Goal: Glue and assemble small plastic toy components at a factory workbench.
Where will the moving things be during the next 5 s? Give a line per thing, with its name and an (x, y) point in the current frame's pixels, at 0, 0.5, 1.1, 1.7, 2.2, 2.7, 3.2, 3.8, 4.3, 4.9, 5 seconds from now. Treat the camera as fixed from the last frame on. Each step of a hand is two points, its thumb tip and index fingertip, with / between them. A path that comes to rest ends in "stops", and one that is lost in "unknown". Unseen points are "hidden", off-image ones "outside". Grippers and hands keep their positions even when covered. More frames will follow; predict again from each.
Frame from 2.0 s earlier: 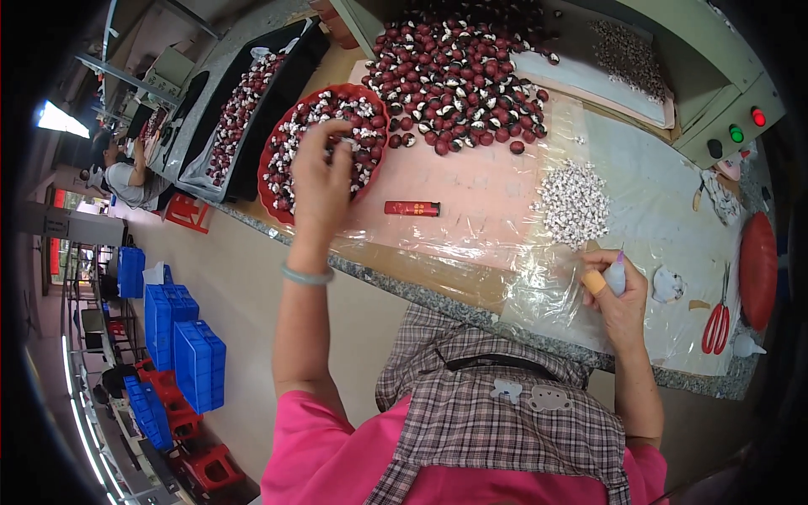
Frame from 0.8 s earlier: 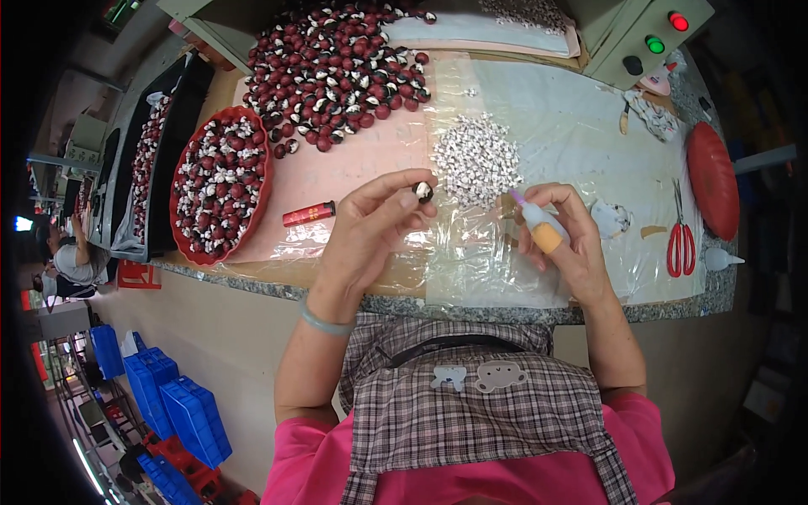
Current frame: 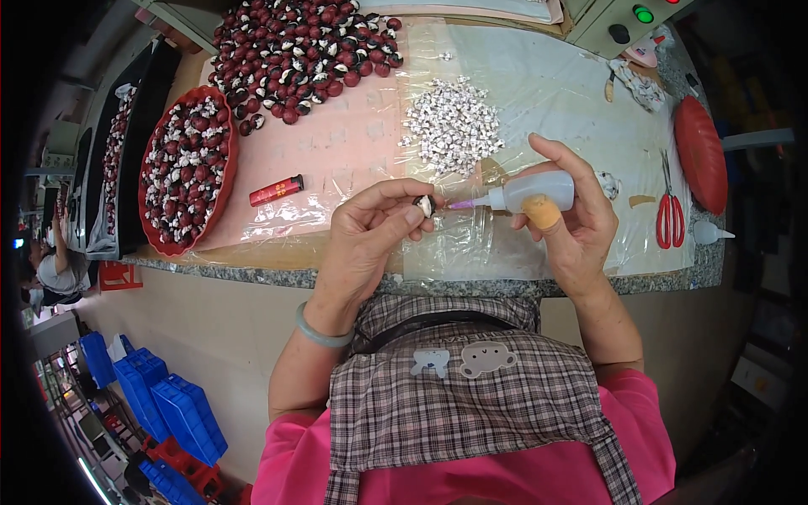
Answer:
glue bottle with purple nozzle: (533, 192) (525, 197) (532, 198) (539, 143) (537, 143) (519, 204) (509, 226) (531, 204) (528, 206) (533, 190) (537, 192)
maroon, black and white toy piece: (424, 206) (428, 208) (426, 208) (418, 202) (421, 201) (446, 212) (447, 215) hidden hidden hidden hidden
tiny white plastic part: hidden hidden hidden hidden (501, 152) (462, 211) (455, 216) hidden hidden hidden hidden
left hand: (417, 211)/(426, 188) (423, 213)/(432, 191) (421, 213)/(430, 190) (414, 212)/(423, 187) (419, 208)/(427, 185) (438, 220)/(445, 194) (444, 226)/(451, 199) (313, 146)/(312, 129) (311, 112)/(304, 94) (407, 199)/(421, 179) (413, 202)/(431, 184)
right hand: (528, 199)/(534, 140) (520, 202)/(529, 141) (520, 208)/(531, 155) (519, 153)/(519, 135) (505, 154)/(503, 152) (477, 215)/(472, 200) (475, 223)/(466, 207) (488, 208)/(486, 179) (488, 209)/(486, 186) (525, 192)/(517, 170) (526, 195)/(523, 167)

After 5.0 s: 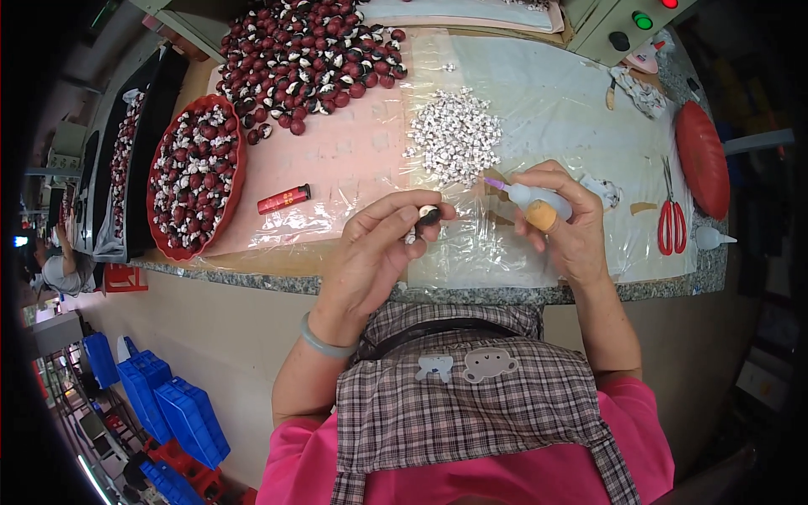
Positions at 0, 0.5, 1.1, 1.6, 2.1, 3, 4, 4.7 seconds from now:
glue bottle with purple nozzle: (538, 202) (538, 206) (529, 216) (525, 224) (543, 173) (519, 171) (517, 193) (502, 228)
maroon, black and white toy piece: (429, 215) (435, 222) (438, 223) (437, 223) (404, 213) (403, 220) (431, 220) (440, 229)
tiny white plastic part: hidden hidden hidden hidden hidden (479, 183) (468, 209) (455, 232)
left hand: (417, 212)/(435, 194) (427, 230)/(441, 203) (432, 232)/(445, 205) (435, 232)/(447, 206) (399, 221)/(407, 192) (400, 228)/(408, 201) (429, 228)/(442, 204) (437, 235)/(451, 212)
right hand: (527, 205)/(524, 177) (531, 215)/(538, 160) (514, 230)/(529, 173) (509, 238)/(526, 180) (532, 188)/(537, 148) (488, 185)/(490, 179) (485, 205)/(476, 200) (473, 237)/(471, 223)

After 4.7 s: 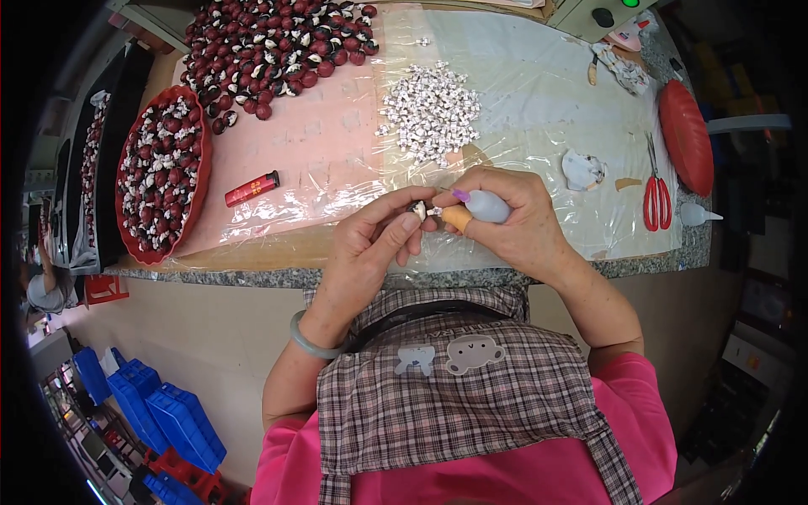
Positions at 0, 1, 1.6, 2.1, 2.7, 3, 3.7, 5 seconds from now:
glue bottle with purple nozzle: (485, 206) (477, 216) (478, 207) (508, 177) (534, 179) (520, 178) (519, 164) (517, 176)
maroon, black and white toy piece: hidden hidden hidden hidden hidden (306, 124) (398, 184) (401, 188)
left hand: (415, 216)/(429, 192) (422, 223)/(427, 199) (414, 218)/(419, 194) (133, 185)/(133, 160) (273, 117)/(265, 106) (294, 124)/(303, 103) (385, 185)/(397, 166) (394, 191)/(403, 169)
right hand: (453, 217)/(451, 203) (443, 222)/(452, 206) (437, 215)/(440, 207) (469, 186)/(471, 179) (491, 184)/(494, 177) (494, 184)/(502, 151) (512, 166)/(517, 117) (505, 185)/(520, 133)

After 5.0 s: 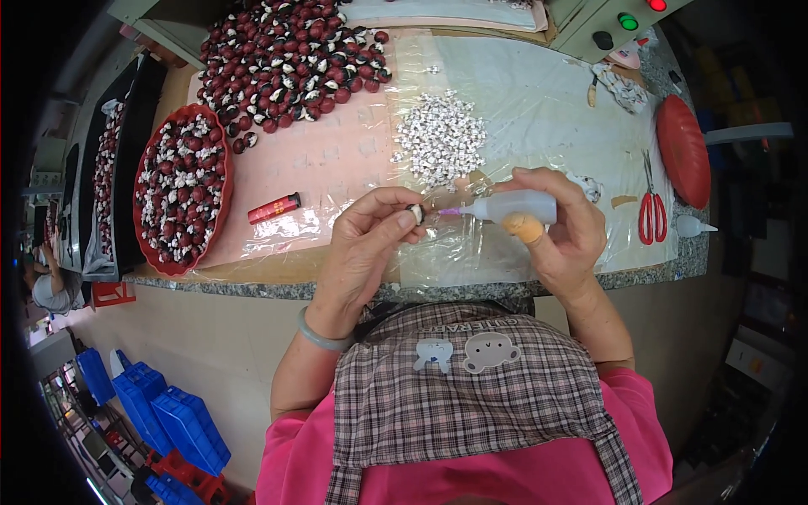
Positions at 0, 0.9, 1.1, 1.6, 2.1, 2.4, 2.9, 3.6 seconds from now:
glue bottle with purple nozzle: (516, 207) (495, 161) (496, 162) (509, 167) (512, 168) (505, 194) (490, 220) (512, 206)
maroon, black and white toy piece: (414, 213) (404, 206) (404, 206) (404, 205) (405, 205) (424, 212) (435, 222) (339, 166)
tiny white plastic part: hidden hidden hidden hidden (473, 182) (458, 208) (445, 223) hidden
left hand: (408, 216)/(415, 196) (397, 212)/(406, 190) (398, 213)/(407, 189) (399, 212)/(408, 189) (400, 212)/(409, 186) (421, 219)/(430, 194) (433, 229)/(443, 206) (342, 163)/(353, 140)
right hand: (505, 214)/(519, 169) (486, 171)/(486, 153) (486, 170)/(488, 151) (494, 175)/(491, 156) (485, 183)/(478, 180) (469, 210)/(461, 201) (458, 227)/(456, 214) (470, 216)/(471, 190)

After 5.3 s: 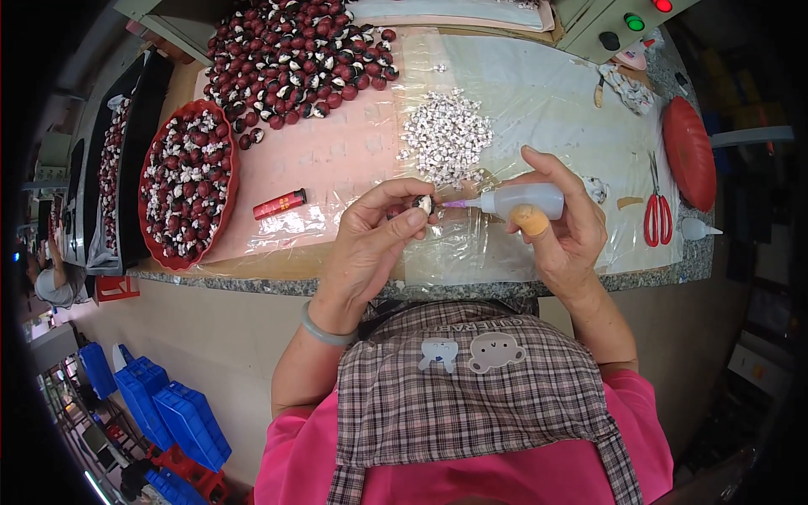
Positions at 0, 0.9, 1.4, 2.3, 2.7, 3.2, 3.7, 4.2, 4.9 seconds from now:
glue bottle with purple nozzle: (523, 202) (534, 187) (509, 182) (508, 179) (510, 185) (490, 214) (508, 202) (501, 215) (495, 215)
maroon, black and white toy piece: (423, 205) (411, 203) (403, 205) (389, 207) (401, 209) (436, 226) (436, 214) (442, 223) (441, 221)
tiny white plastic part: hidden hidden hidden hidden (479, 188) (473, 199) (465, 211) (453, 223) (448, 221)
right hand: (513, 208)/(525, 153) (527, 198)/(530, 164) (488, 186)/(498, 172) (499, 187)/(499, 167) (490, 194)/(491, 182) (465, 224)/(466, 223) (476, 213)/(470, 205) (465, 224)/(464, 218) (458, 224)/(459, 220)

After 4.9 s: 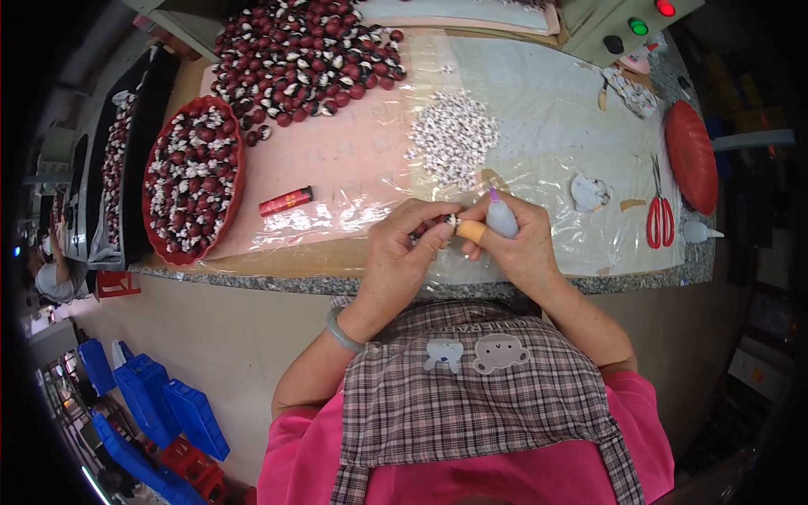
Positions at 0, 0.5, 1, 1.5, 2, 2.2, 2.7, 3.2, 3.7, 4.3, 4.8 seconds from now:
glue bottle with purple nozzle: (501, 216) (519, 209) (516, 211) (516, 198) (533, 195) (535, 197) (531, 203) (527, 207) (527, 175) (485, 184) (510, 174)
maroon, black and white toy piece: (448, 221) (312, 123) (340, 157) (376, 202) (405, 238) (410, 208) (412, 209) (414, 210) (381, 205) (375, 208) (387, 210)
maroon, black and white toy piece: hidden hidden hidden (399, 177) (432, 204) (436, 209) (439, 209) (441, 210) (406, 205) (400, 206) (415, 209)
left hand: (447, 228)/(454, 209) (330, 120)/(325, 103) (335, 122)/(323, 112) (381, 167)/(405, 158) (419, 199)/(440, 187) (428, 211)/(441, 190) (435, 212)/(444, 195) (436, 213)/(445, 197) (402, 207)/(410, 189) (392, 208)/(405, 192) (410, 212)/(420, 196)
right hand: (465, 224)/(466, 220) (484, 215)/(480, 202) (484, 218)/(480, 209) (512, 203)/(500, 183) (519, 202)/(526, 165) (527, 201)/(532, 154) (530, 205)/(536, 152) (515, 217)/(530, 162) (513, 187)/(517, 171) (479, 190)/(483, 171) (491, 181)/(493, 162)

